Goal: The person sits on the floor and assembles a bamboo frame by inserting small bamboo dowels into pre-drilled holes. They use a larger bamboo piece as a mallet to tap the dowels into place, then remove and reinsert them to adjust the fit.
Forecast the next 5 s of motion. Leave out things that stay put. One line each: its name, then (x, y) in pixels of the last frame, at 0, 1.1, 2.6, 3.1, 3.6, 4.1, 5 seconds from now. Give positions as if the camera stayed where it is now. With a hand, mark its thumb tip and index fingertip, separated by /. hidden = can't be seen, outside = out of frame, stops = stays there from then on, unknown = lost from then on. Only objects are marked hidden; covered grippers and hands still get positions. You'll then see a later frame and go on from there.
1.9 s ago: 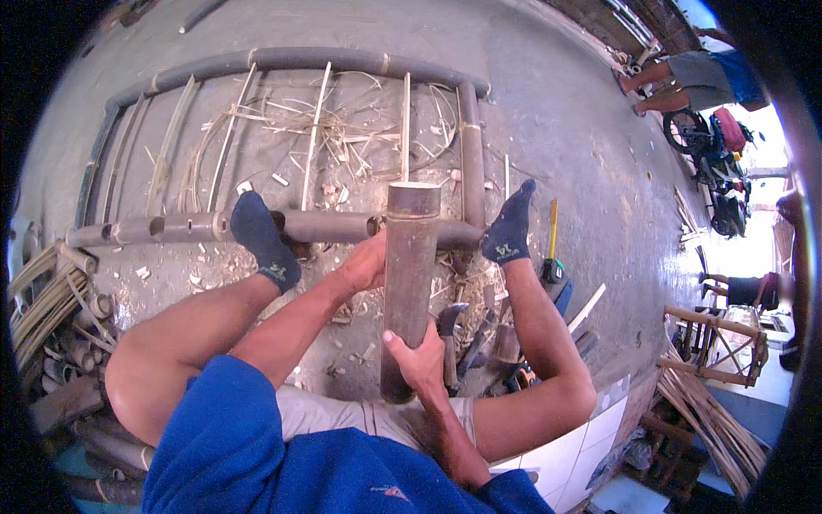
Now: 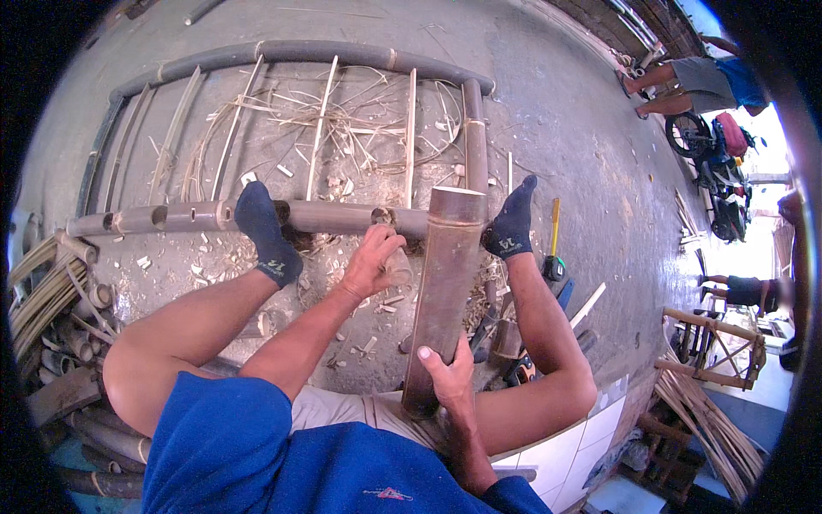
thick brown bamboo mallet: (444, 298) (314, 282) (349, 277) (296, 308) (384, 258) (462, 295) (381, 272)
chisel with round wooden handle: (396, 266) (377, 251) (375, 250) (372, 233) (391, 248) (409, 262) (391, 247)
left hand: (407, 278)/(402, 243) (386, 252)/(383, 233) (383, 261)/(386, 234) (388, 241)/(386, 221) (388, 233)/(386, 213) (410, 273)/(419, 240) (391, 261)/(402, 242)
right hand: (420, 350)/(439, 325) (347, 355)/(379, 309) (352, 341)/(388, 303) (344, 342)/(376, 287) (385, 314)/(419, 289) (437, 346)/(463, 322) (370, 335)/(408, 298)

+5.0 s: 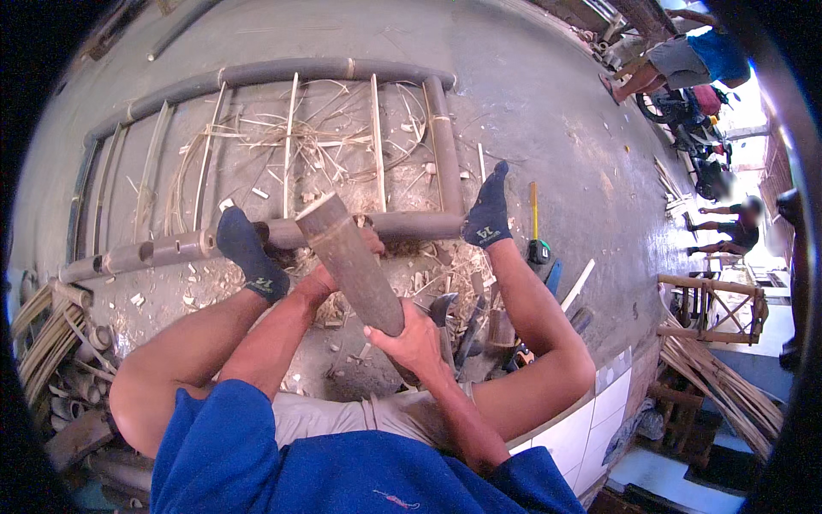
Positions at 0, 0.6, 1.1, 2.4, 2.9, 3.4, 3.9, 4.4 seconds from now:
thick brown bamboo mallet: (365, 283) (394, 292) (400, 266) (486, 305) (462, 309) (444, 304) (454, 298) (405, 281)
chisel with round wooden handle: (372, 257) (359, 249) (82, 213) (392, 286) (392, 280) (392, 277) (386, 275) hidden
left hand: (374, 270)/(382, 251) (376, 252)/(374, 231) (102, 167)/(78, 173) (392, 296)/(405, 271) (391, 287)/(400, 264) (391, 282)/(402, 260) (394, 284)/(401, 261) (401, 265)/(404, 240)
right hand: (362, 345)/(394, 305) (387, 330)/(402, 314) (391, 289)/(389, 281) (468, 354)/(456, 329) (436, 373)/(453, 333) (420, 375)/(444, 333) (404, 353)/(430, 315) (392, 334)/(415, 307)

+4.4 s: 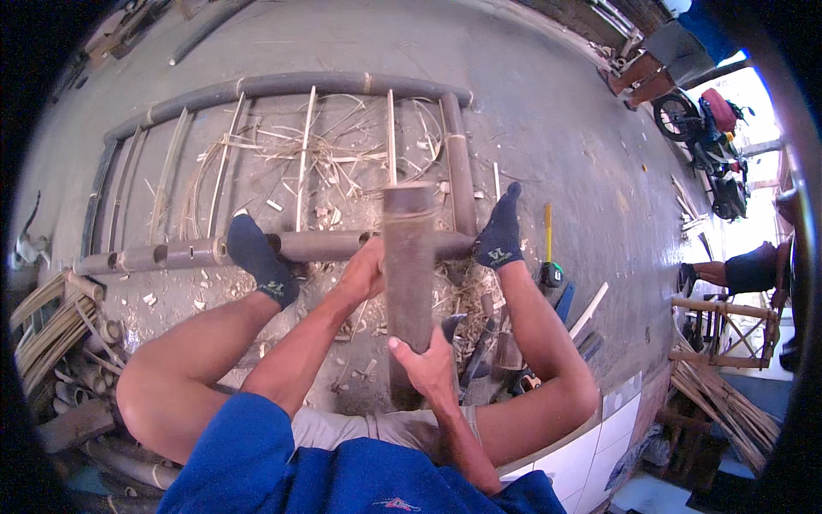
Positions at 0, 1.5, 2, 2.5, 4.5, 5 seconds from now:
thick brown bamboo mallet: (408, 293) (429, 297) (440, 291) (429, 313) (378, 294) (398, 308)
chisel with round wooden handle: hidden (393, 278) (398, 280) (392, 282) hidden (337, 208)
left hand: (405, 276)/(410, 251) (395, 281)/(403, 264) (398, 289)/(407, 264) (387, 297)/(398, 262) (359, 250)/(358, 230) (358, 211)/(352, 200)
right hand: (392, 346)/(418, 320) (400, 344)/(426, 323) (413, 347)/(436, 324) (409, 361)/(431, 340) (369, 343)/(398, 324) (383, 337)/(396, 331)

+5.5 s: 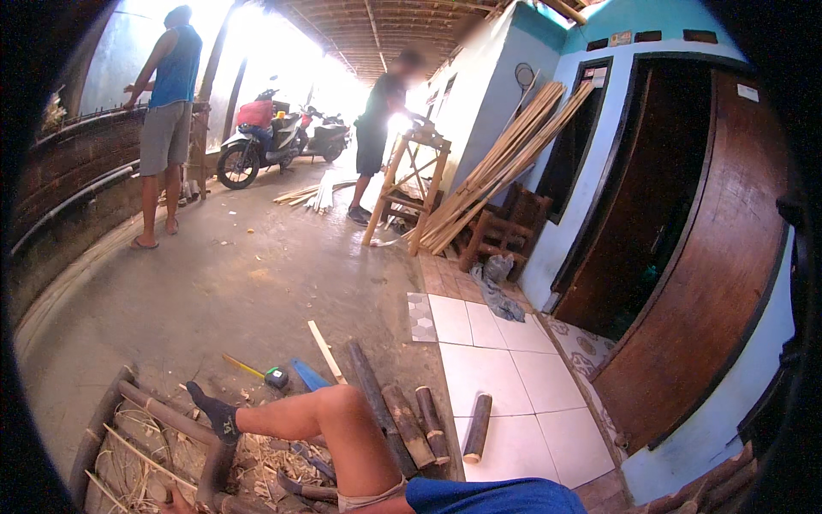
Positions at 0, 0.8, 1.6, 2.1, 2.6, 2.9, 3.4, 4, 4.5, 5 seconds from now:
thick brown bamboo mallet: (236, 505) hidden outside outside (273, 422) (262, 449) (247, 465) (235, 489) (244, 491) (246, 470)
chisel with round wooden handle: hidden hidden (127, 500) (174, 476) (237, 493) (237, 499) (239, 506) (221, 502) (225, 502) (229, 502)
left hand: (170, 488)/(165, 485) (123, 457)/(109, 450) (136, 495)/(125, 491) (191, 480)/(174, 475) (244, 499)/(225, 486) (243, 503)/(226, 491) (244, 508)/(231, 499) (231, 499)/(218, 492) (242, 499)/(221, 489) (236, 502)/(215, 492)
right hand: outside/(271, 512) (261, 513)/(268, 494) outside outside (301, 469)/(294, 453) (301, 503)/(291, 471) outside/(272, 487) outside/(260, 492) outside/(269, 495) outside/(272, 481)

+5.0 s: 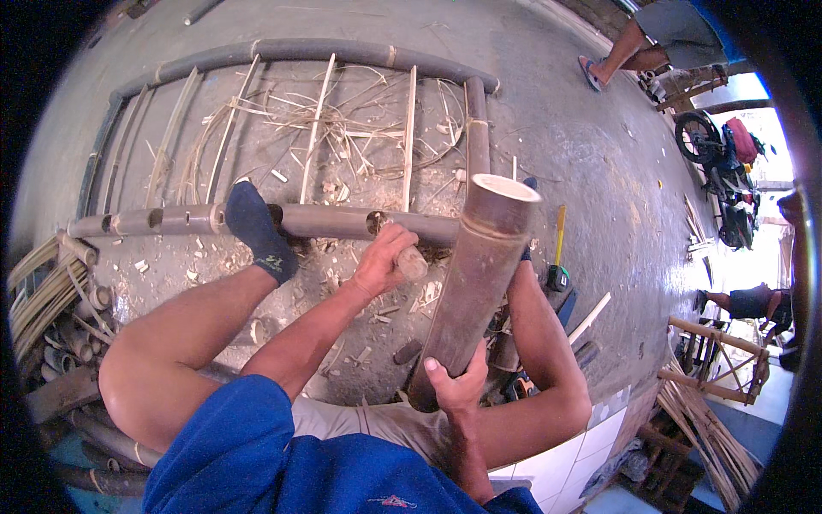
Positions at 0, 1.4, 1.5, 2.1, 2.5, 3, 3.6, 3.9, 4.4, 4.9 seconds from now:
thick brown bamboo mallet: (470, 296) (476, 300) (479, 301) (528, 296) (523, 201) (600, 149) (442, 223) (498, 256) (415, 214) (431, 214)
chisel with round wooden handle: (407, 260) (416, 248) (418, 256) (417, 247) (399, 212) (393, 194) (399, 225) (419, 259) (372, 207) (409, 256)
left hand: (409, 267)/(414, 241) (415, 254)/(418, 229) (416, 261)/(422, 236) (413, 257)/(420, 230) (409, 230)/(409, 205) (404, 213)/(408, 194) (412, 243)/(413, 223) (420, 267)/(420, 244) (396, 217)/(395, 203) (411, 250)/(414, 240)
right hand: (426, 362)/(463, 328) (456, 321)/(466, 309) (460, 323)/(469, 312) (464, 360)/(512, 324) (456, 294)/(519, 255) (487, 221)/(546, 189) (442, 289)/(480, 241) (464, 311)/(507, 276) (438, 287)/(462, 219) (446, 285)/(478, 221)

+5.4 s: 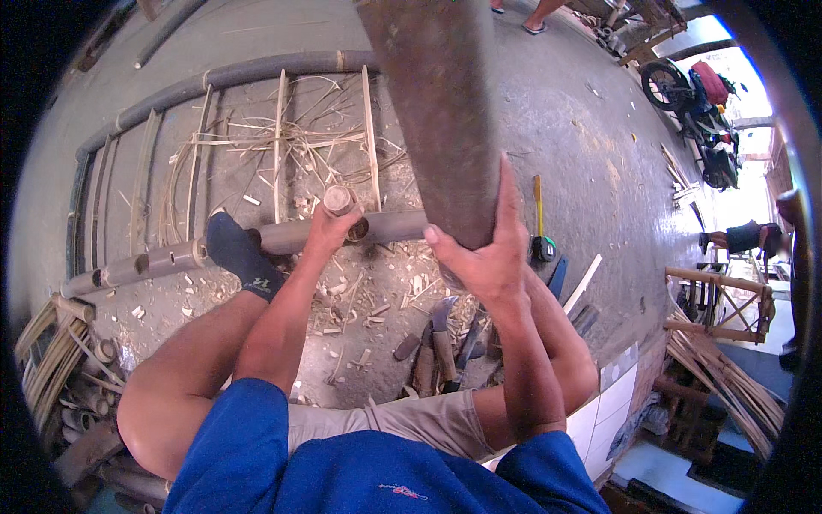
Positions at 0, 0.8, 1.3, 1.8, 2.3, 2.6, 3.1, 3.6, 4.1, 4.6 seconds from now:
thick brown bamboo mallet: (447, 122) (435, 172) (380, 165) (446, 210) (493, 243) (490, 230) (430, 253) (452, 256) (412, 272) (420, 266)
chisel with round wooden handle: (339, 203) (322, 199) (346, 192) (392, 261) (410, 251) (405, 244) (396, 251) (406, 240) (369, 215) (333, 191)
left hand: (363, 210)/(356, 198) (347, 205)/(343, 195) (366, 207)/(365, 187) (403, 266)/(401, 240) (406, 261)/(400, 232) (401, 258)/(397, 229) (394, 256)/(391, 231) (402, 250)/(399, 223) (392, 263)/(393, 237) (359, 194)/(350, 191)
right hand: (432, 233)/(498, 154) (443, 258)/(479, 203) (407, 227)/(431, 163) (437, 272)/(473, 221) (462, 309)/(494, 268) (456, 309)/(488, 266) (402, 319)/(438, 277) (422, 322)/(453, 285) (396, 333)/(426, 297) (404, 322)/(430, 289)

